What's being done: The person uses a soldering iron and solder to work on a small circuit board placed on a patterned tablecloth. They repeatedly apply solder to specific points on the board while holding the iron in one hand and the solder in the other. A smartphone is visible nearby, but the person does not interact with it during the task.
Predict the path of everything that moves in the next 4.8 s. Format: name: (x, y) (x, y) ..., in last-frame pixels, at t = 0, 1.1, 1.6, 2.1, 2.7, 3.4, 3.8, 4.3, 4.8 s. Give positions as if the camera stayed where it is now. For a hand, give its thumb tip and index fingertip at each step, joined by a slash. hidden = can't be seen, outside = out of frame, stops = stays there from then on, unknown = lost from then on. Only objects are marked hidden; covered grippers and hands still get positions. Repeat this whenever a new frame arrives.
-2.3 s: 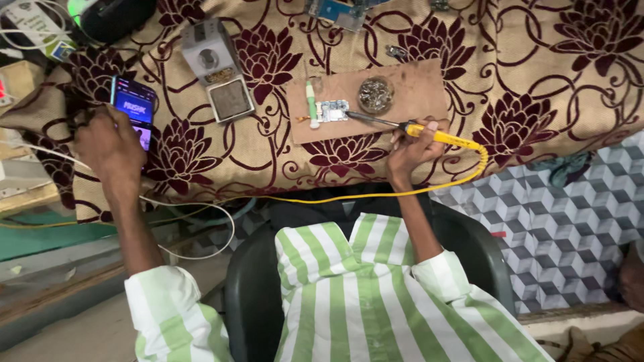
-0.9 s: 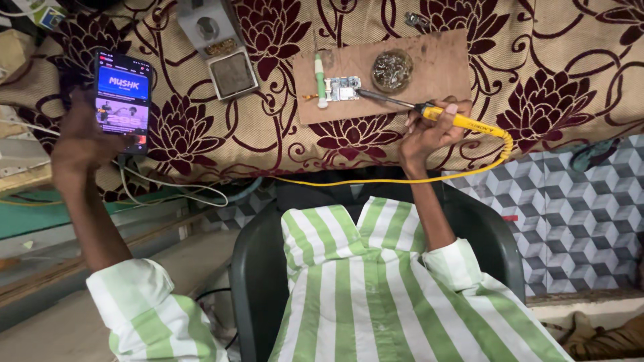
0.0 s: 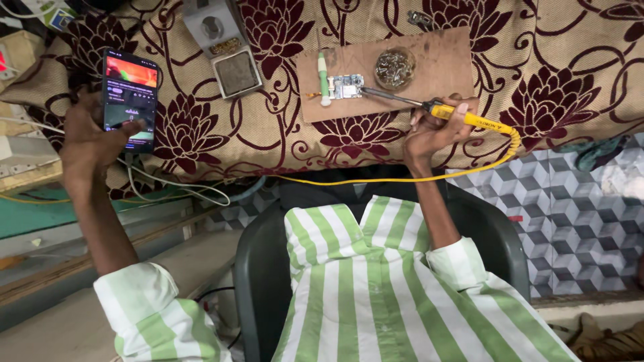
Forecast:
yellow soldering iron: (441, 111) (442, 114) (439, 111) (446, 110) (462, 106) (490, 96) (491, 102) stops
light blue smartphone: (130, 103) (137, 100) (130, 92) (157, 73) (165, 105) (160, 114) stops
green and white screwdriver: (324, 80) (324, 80) (324, 80) (324, 80) (324, 80) (324, 80) (324, 80) (317, 82) (291, 85)
left hand: (143, 123)/(121, 98) (137, 71)/(108, 99) (139, 73)/(100, 87) (163, 105)/(148, 90) (212, 106)/(167, 89) (320, 124)/(337, 107) (334, 122)/(305, 94) (318, 112)/(302, 101) (266, 65)/(258, 49)
right hand: (470, 106)/(451, 106) (467, 109)/(450, 110) (463, 104)/(447, 106) (472, 103)/(454, 104) (493, 104)/(469, 98) (522, 106)/(498, 91) (520, 110)/(494, 99) (515, 112)/(493, 99) (515, 111)/(488, 98)

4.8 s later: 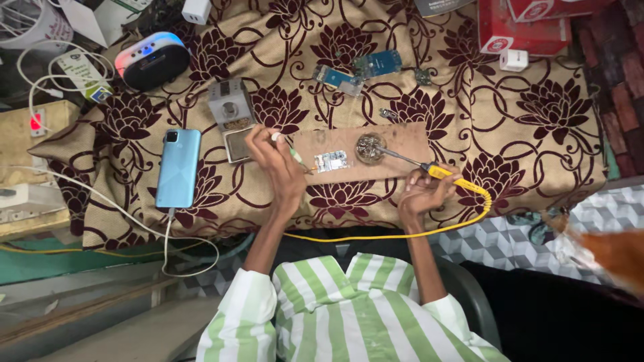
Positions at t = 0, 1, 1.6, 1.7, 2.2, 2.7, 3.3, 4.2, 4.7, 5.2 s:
yellow soldering iron: (438, 172) (437, 174) (437, 174) (436, 173) (436, 175) (437, 175) (435, 177) (429, 177) (425, 171) (424, 169)
green and white screwdriver: (293, 152) (301, 156) (287, 153) (272, 153) (292, 164) (322, 146) (285, 184) (285, 159) (294, 161) (275, 158)
small silver circuit board: (331, 161) (336, 164) (314, 146) (313, 145) (328, 154) (329, 158) (315, 168) stops
left hand: (276, 136)/(269, 125) (297, 163)/(295, 148) (279, 154)/(277, 145) (266, 157)/(261, 149) (286, 170)/(280, 161) (321, 144)/(316, 142) (288, 192)/(274, 183) (282, 158)/(285, 147) (303, 162)/(291, 144) (271, 161)/(272, 141)
right hand: (458, 178)/(438, 169) (458, 182)/(442, 171) (459, 181)/(442, 171) (460, 180)/(441, 170) (457, 181)/(440, 171) (459, 182)/(443, 173) (459, 184)/(441, 172) (451, 187)/(437, 174) (448, 180)/(435, 166) (444, 176)/(434, 163)

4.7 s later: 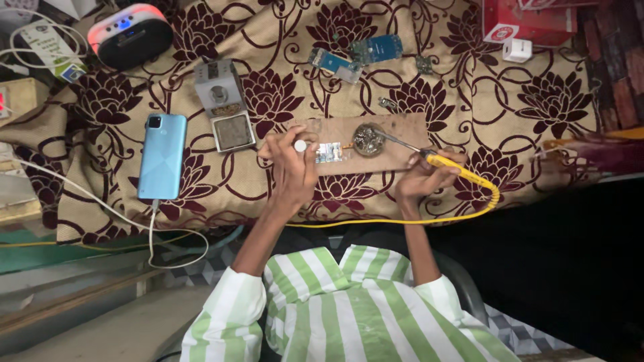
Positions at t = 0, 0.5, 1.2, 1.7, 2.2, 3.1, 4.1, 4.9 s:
yellow soldering iron: (436, 159) (435, 156) (434, 155) (430, 155) (427, 158) (413, 172) (402, 156) (375, 152)
green and white screwdriver: (303, 146) (283, 142) (292, 143) (292, 143) (293, 144) (296, 141) stops
left hand: (313, 147)/(301, 127) (281, 145)/(280, 124) (293, 145)/(287, 115) (291, 142)/(288, 120) (293, 145)/(292, 123) (301, 139)/(294, 115) (304, 141)/(294, 118) (306, 143)/(298, 121)
right hand: (460, 168)/(445, 154) (456, 165)/(445, 151) (457, 166)/(441, 154) (456, 157)/(436, 153) (448, 160)/(433, 156) (438, 171)/(420, 169) (416, 145)/(406, 155) (377, 143)/(381, 155)

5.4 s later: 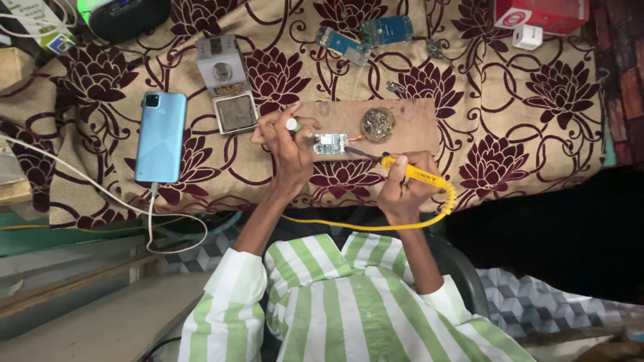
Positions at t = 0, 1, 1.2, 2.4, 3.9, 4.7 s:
yellow soldering iron: (391, 164) (408, 166) (404, 164) (387, 148) (428, 144) (413, 158)
green and white screwdriver: (297, 127) (311, 139) (317, 139) (315, 135) (311, 134) (313, 129)
left hand: (303, 130)/(296, 105) (322, 144)/(314, 119) (328, 142)/(315, 123) (329, 136)/(314, 122) (325, 134)/(312, 123) (332, 135)/(314, 119)
right hand: (401, 157)/(397, 162) (428, 163)/(415, 163) (423, 163)/(413, 163) (399, 136)/(398, 150) (450, 132)/(437, 148) (439, 153)/(421, 156)

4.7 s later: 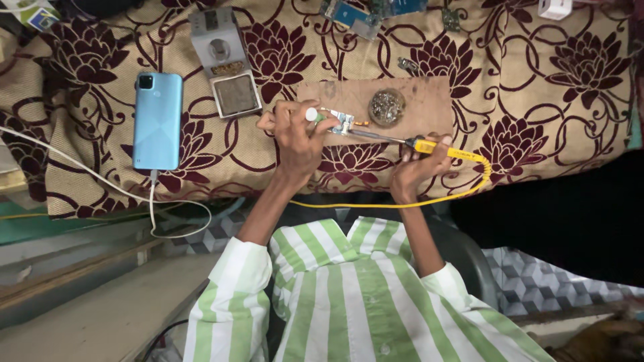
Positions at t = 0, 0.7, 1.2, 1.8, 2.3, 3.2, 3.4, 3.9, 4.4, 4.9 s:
yellow soldering iron: (424, 146) (422, 142) (420, 132) (402, 125) (393, 136) (395, 151) (402, 154) (439, 148) (427, 144) (445, 148)
left hand: (337, 122)/(317, 105) (337, 121)/(320, 106) (342, 123)/(325, 103) (332, 122)/(319, 106) (331, 119)/(317, 102) (334, 119)/(319, 105) (331, 120)/(317, 109) (333, 127)/(319, 114) (324, 123)/(316, 110) (320, 123)/(311, 101)
right hand: (451, 142)/(432, 144) (443, 137)/(430, 141) (442, 120)/(429, 132) (411, 110)/(408, 123) (398, 132)/(399, 136) (403, 148)/(405, 152) (412, 153)/(410, 155) (452, 154)/(445, 148) (439, 148)/(434, 144) (466, 151)/(446, 146)

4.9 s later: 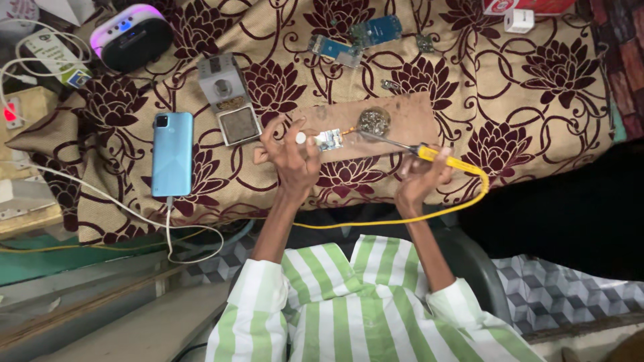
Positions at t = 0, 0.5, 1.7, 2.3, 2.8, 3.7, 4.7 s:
yellow soldering iron: (428, 153) (414, 152) (410, 151) (414, 151) stops
green and white screwdriver: (305, 139) (282, 137) (291, 125) (310, 111) (297, 120) (292, 125) (292, 127)
left hand: (309, 137)/(300, 119) (270, 141)/(263, 125) (292, 123)/(292, 123) (310, 107)/(313, 107) (297, 119)/(298, 118) (291, 125)/(293, 120) (288, 124)/(275, 106)
right hand: (447, 153)/(429, 151) (437, 151)/(418, 147) (431, 149)/(415, 146) (438, 153)/(420, 147) stops

